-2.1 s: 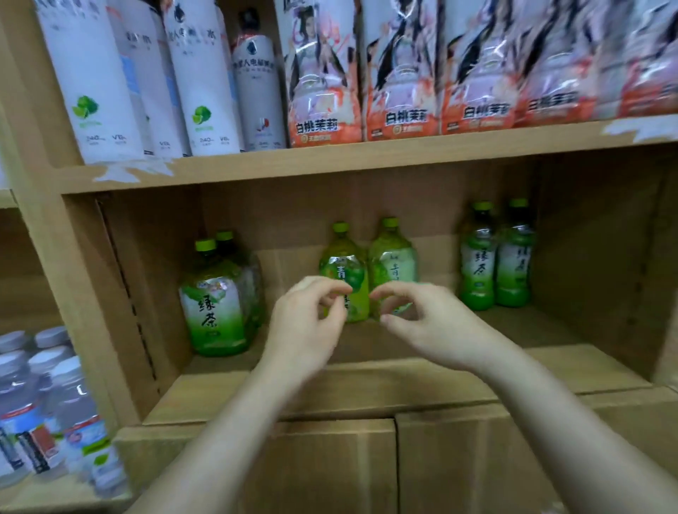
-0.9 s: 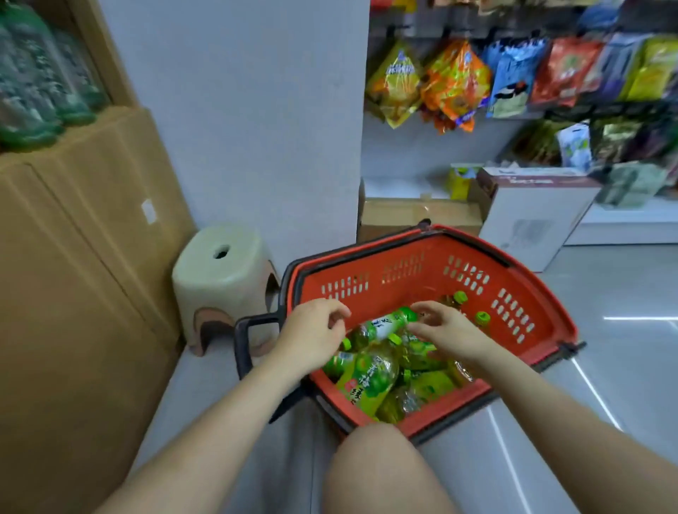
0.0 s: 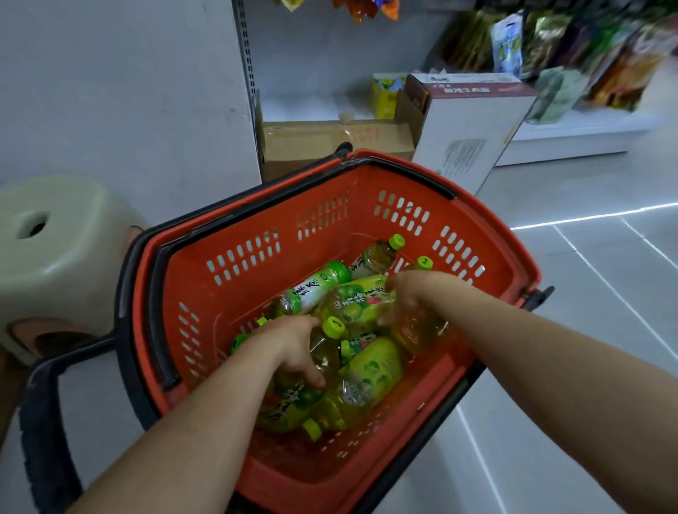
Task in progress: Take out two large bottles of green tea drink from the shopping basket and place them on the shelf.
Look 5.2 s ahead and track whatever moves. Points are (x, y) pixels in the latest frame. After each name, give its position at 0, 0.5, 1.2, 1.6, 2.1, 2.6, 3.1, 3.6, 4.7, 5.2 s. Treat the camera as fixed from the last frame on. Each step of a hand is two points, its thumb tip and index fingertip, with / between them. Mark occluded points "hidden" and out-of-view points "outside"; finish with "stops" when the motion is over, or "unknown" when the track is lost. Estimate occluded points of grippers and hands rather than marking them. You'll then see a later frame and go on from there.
large green plum tea bottle: (302, 387) (308, 338) hidden hidden hidden hidden hidden hidden hidden hidden
left hand: (324, 386)/(318, 315) (333, 340)/(315, 271) unknown
right hand: (380, 321)/(388, 294) (379, 316)/(409, 303) unknown

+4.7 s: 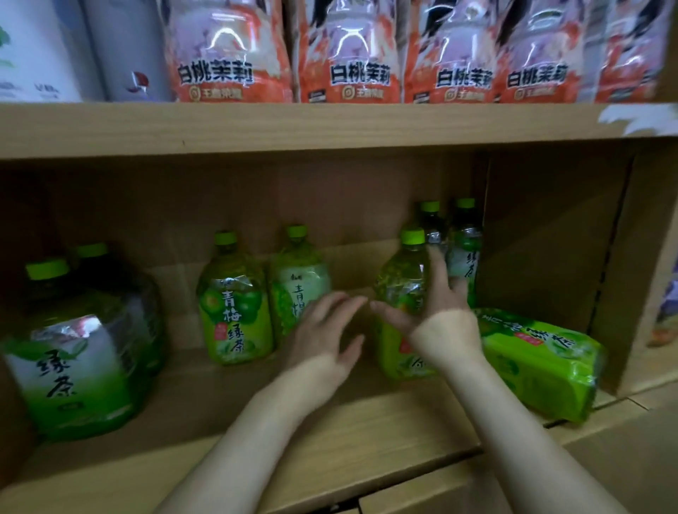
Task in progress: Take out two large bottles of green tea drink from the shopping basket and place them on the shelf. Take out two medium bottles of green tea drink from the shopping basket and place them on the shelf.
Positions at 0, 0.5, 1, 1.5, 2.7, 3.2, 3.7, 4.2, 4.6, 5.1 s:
large green plum tea bottle: (408, 307) (360, 287) (353, 285) stops
large green plum tea bottle: (535, 362) (535, 362) (509, 363) (451, 350) (228, 326) (224, 330) (229, 337) stops
left hand: (363, 333)/(363, 288) (338, 354)/(355, 298) (333, 340)/(353, 294) (470, 380)/(424, 313) (240, 351)/(189, 325) (225, 358)/(169, 314) outside unknown
right hand: (372, 304)/(428, 244) (352, 292)/(375, 239) (459, 366)/(479, 303) (458, 348)/(436, 284) (263, 343)/(278, 310) (288, 347)/(292, 291) outside unknown

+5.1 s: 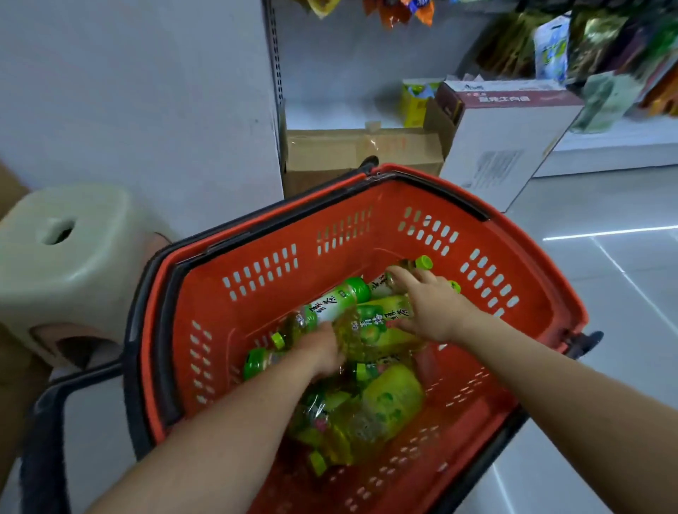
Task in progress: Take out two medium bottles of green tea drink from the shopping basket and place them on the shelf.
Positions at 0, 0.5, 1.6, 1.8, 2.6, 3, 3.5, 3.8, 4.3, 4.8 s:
large green plum tea bottle: (376, 326) (373, 312) hidden hidden hidden hidden hidden hidden hidden hidden
medium green plum tea bottle: (449, 291) (428, 317) hidden hidden hidden hidden hidden hidden hidden hidden
large green plum tea bottle: (371, 415) (371, 415) (371, 415) (371, 415) (371, 415) (371, 415) (371, 415) (371, 415) (371, 415) (359, 426)
left hand: (344, 356)/(330, 329) (353, 289)/(333, 292) unknown
right hand: (392, 319)/(389, 262) (428, 298)/(436, 297) unknown

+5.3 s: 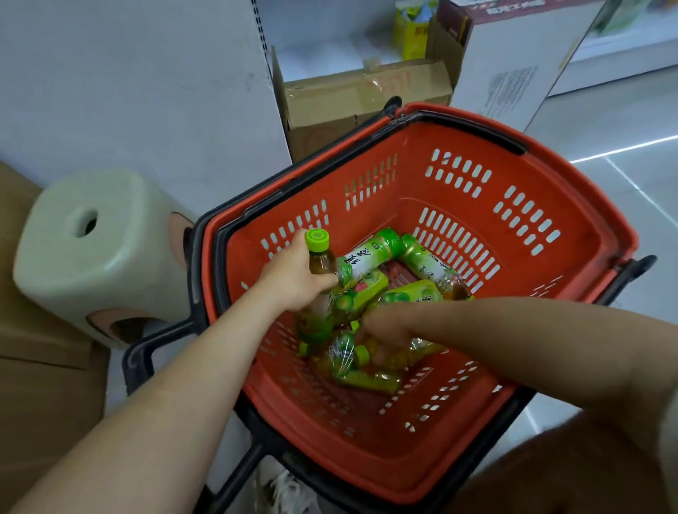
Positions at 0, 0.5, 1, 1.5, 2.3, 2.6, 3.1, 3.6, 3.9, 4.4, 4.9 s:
medium green tea bottle with white label: (319, 288) (322, 280) (249, 250) hidden hidden hidden hidden hidden hidden hidden hidden
large green plum tea bottle: (397, 350) (400, 328) (453, 337) hidden hidden hidden hidden hidden hidden hidden hidden
left hand: (340, 277)/(316, 236) (343, 267)/(320, 239) (277, 227)/(175, 156) unknown
right hand: (375, 363)/(354, 335) (388, 340)/(379, 313) (396, 270)/(386, 244) unknown

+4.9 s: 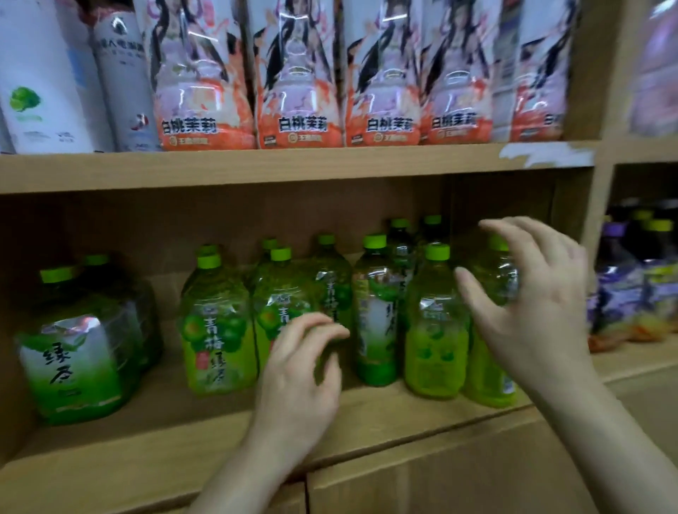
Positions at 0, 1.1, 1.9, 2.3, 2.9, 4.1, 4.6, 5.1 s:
large green plum tea bottle: (435, 325) (354, 365) (358, 325) (352, 308) stops
medium green plum tea bottle: (492, 329) (492, 329) (492, 329) (492, 329) (500, 317) (457, 278) (457, 274) (458, 281)
medium green tea bottle with white label: (376, 312) (376, 312) (417, 314) (417, 313) (420, 313) (429, 276) (428, 274) (429, 280)
left hand: (336, 354)/(343, 325) (364, 381)/(359, 298) (362, 350)/(362, 264) (358, 331)/(354, 254) (438, 348)/(391, 309) (432, 307)/(418, 257) (426, 309)/(418, 256) (439, 327)/(420, 260)
right hand: (463, 269)/(489, 226) (449, 320)/(492, 261) (394, 303)/(433, 255) (395, 330)/(437, 277) (471, 352)/(530, 313) (458, 307)/(482, 269) (452, 312)/(470, 261) (483, 318)/(487, 278)

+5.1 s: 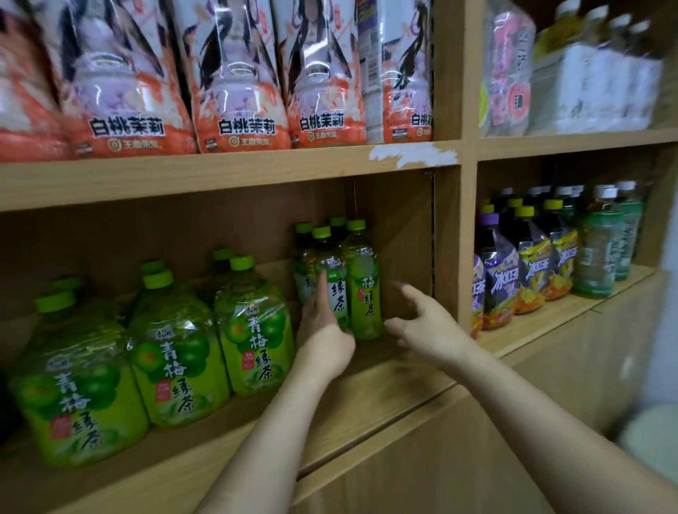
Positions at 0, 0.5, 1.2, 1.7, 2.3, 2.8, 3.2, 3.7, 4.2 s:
medium green tea bottle with white label: (328, 288) (334, 313) hidden hidden hidden hidden hidden hidden hidden
left hand: (348, 333)/(323, 267) (561, 456)/(588, 451) outside outside outside unknown
right hand: (386, 319)/(388, 277) (587, 472)/(554, 442) unknown

